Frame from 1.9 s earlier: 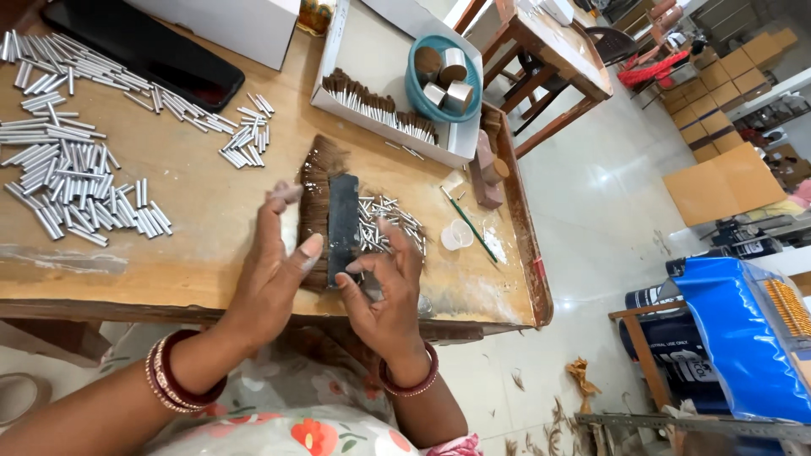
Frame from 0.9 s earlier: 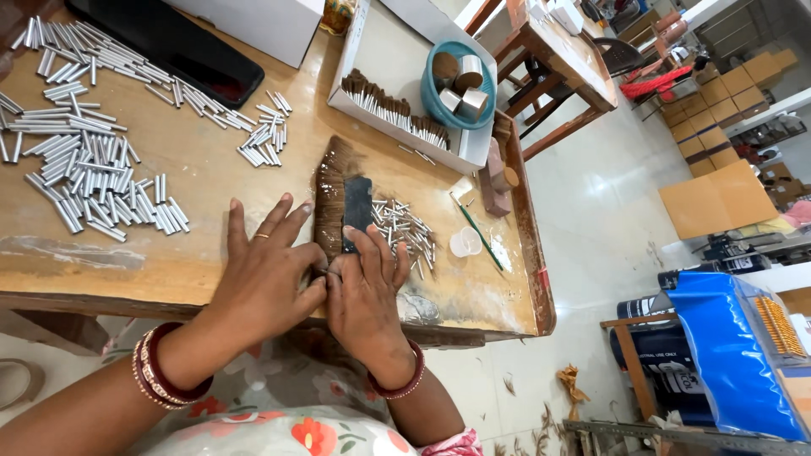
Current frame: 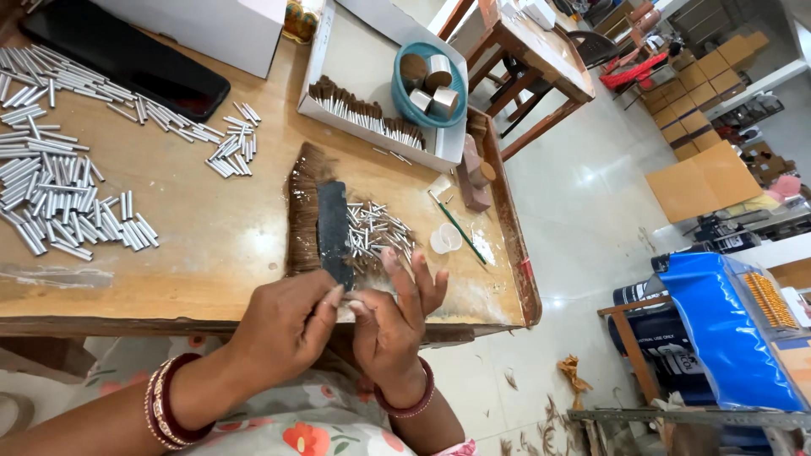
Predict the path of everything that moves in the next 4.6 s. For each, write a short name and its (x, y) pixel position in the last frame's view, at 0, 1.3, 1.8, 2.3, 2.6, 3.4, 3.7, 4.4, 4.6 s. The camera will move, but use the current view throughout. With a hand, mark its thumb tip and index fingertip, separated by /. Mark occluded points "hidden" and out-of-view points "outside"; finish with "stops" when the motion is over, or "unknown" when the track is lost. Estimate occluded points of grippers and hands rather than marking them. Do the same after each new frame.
small silver metal tube: hidden hidden hidden (372, 291) (370, 297) (373, 316) (369, 317) (370, 268) hidden
tuft of brown bristles: (347, 299) (380, 297) (370, 300) (387, 299) (381, 304) (379, 319) (375, 321) (376, 272) hidden
left hand: (331, 291)/(324, 298) (59, 100)/(42, 85) (195, 152)/(212, 144) (358, 280)/(364, 283) (354, 287)/(358, 289) (354, 313)/(358, 316) (352, 315)/(359, 317) (332, 290)/(331, 260) (308, 299)/(301, 215)
right hand: (362, 295)/(358, 292) (388, 293)/(390, 289) (390, 297)/(391, 292) (395, 304)/(391, 298) (385, 308)/(390, 301) (368, 321)/(384, 313) (366, 319)/(380, 318) (378, 279)/(382, 274) (361, 276)/(372, 258)

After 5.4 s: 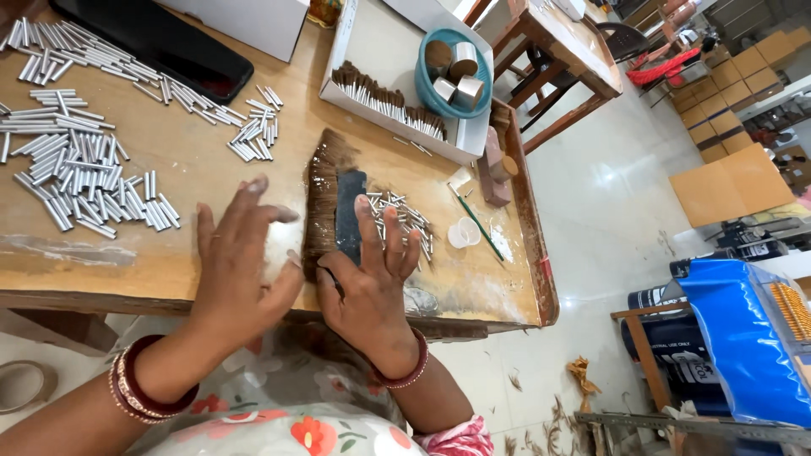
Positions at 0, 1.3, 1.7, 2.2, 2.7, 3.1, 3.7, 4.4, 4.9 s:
small silver metal tube: hidden hidden hidden hidden (389, 278) (384, 292) (386, 302) (381, 310) hidden
tuft of brown bristles: hidden (360, 291) (381, 297) (379, 293) (401, 290) (395, 301) (393, 306) (386, 314) hidden
left hand: (294, 259)/(284, 213) (354, 287)/(340, 296) (242, 169)/(252, 161) (235, 164)/(238, 156) (374, 270)/(379, 274) (367, 279)/(373, 280) (368, 297)/(373, 297) (365, 309)/(372, 314) (346, 292)/(350, 277)
right hand: (322, 272)/(325, 266) (356, 297)/(364, 286) (398, 292)/(398, 286) (398, 288)/(399, 282) (412, 299)/(403, 292) (400, 304)/(405, 299) (390, 309)/(407, 304) (379, 310)/(392, 312) (374, 283)/(382, 281)

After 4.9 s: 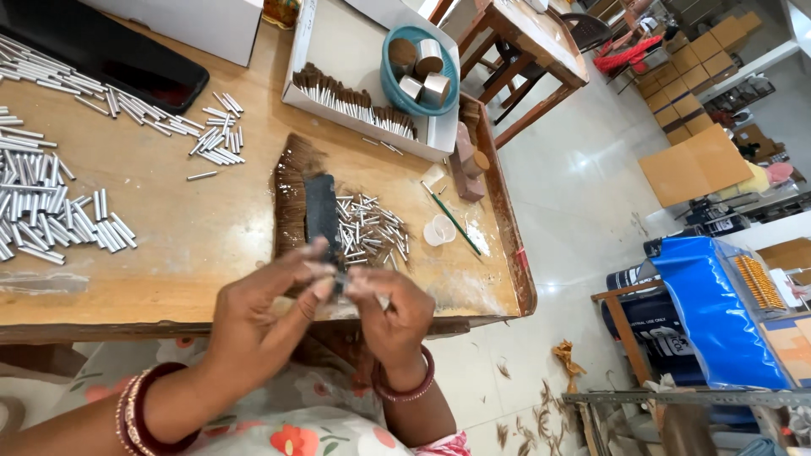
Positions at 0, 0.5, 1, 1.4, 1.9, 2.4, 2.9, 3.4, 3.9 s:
small silver metal tube: (201, 176) (201, 176) (201, 176) (201, 176) (201, 176) (201, 176) (281, 226) (345, 266) (354, 289)
tuft of brown bristles: hidden hidden hidden hidden (335, 288) (336, 290) (365, 289) (363, 283) (370, 294)
left hand: (323, 292)/(327, 277) (327, 285)/(299, 209) (246, 242)/(222, 196) (291, 291)/(288, 270) (319, 290)/(309, 273) (330, 291)/(321, 296) (191, 153)/(193, 144) (345, 258)/(350, 260) (341, 279)/(348, 281)
right hand: (353, 282)/(361, 279) (327, 285)/(334, 270) (294, 280)/(299, 276) (304, 279)/(310, 269) (345, 291)/(354, 281) (335, 290)/(342, 284) (384, 282)/(385, 277) (377, 289)/(372, 284) (374, 299)/(381, 294)

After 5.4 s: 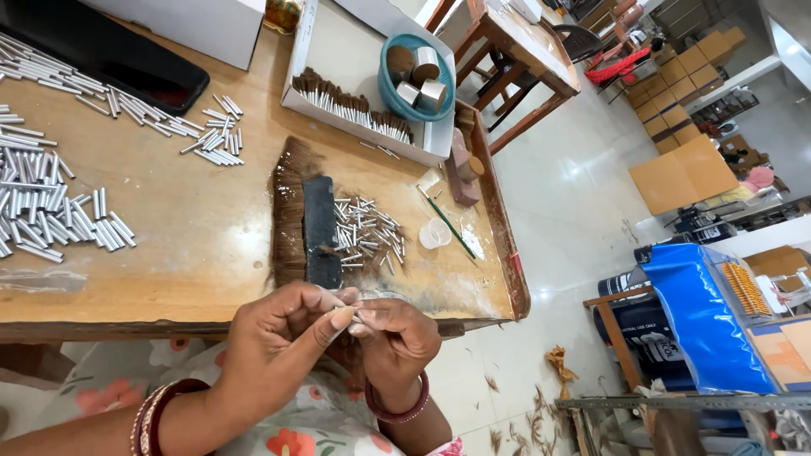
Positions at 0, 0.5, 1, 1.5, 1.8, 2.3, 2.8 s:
tuft of brown bristles: hidden hidden hidden hidden (299, 276) (330, 293) (350, 302)
left hand: (337, 317)/(339, 322) (299, 299)/(292, 206) (262, 248)/(225, 193) (284, 291)/(283, 266) (278, 288)/(280, 272) (325, 293)/(311, 300) (296, 288)/(291, 296)
right hand: (357, 317)/(368, 317) (348, 277)/(357, 255) (301, 295)/(307, 285) (296, 282)/(299, 275) (314, 273)/(316, 269) (337, 297)/(340, 284) (358, 312)/(357, 297)

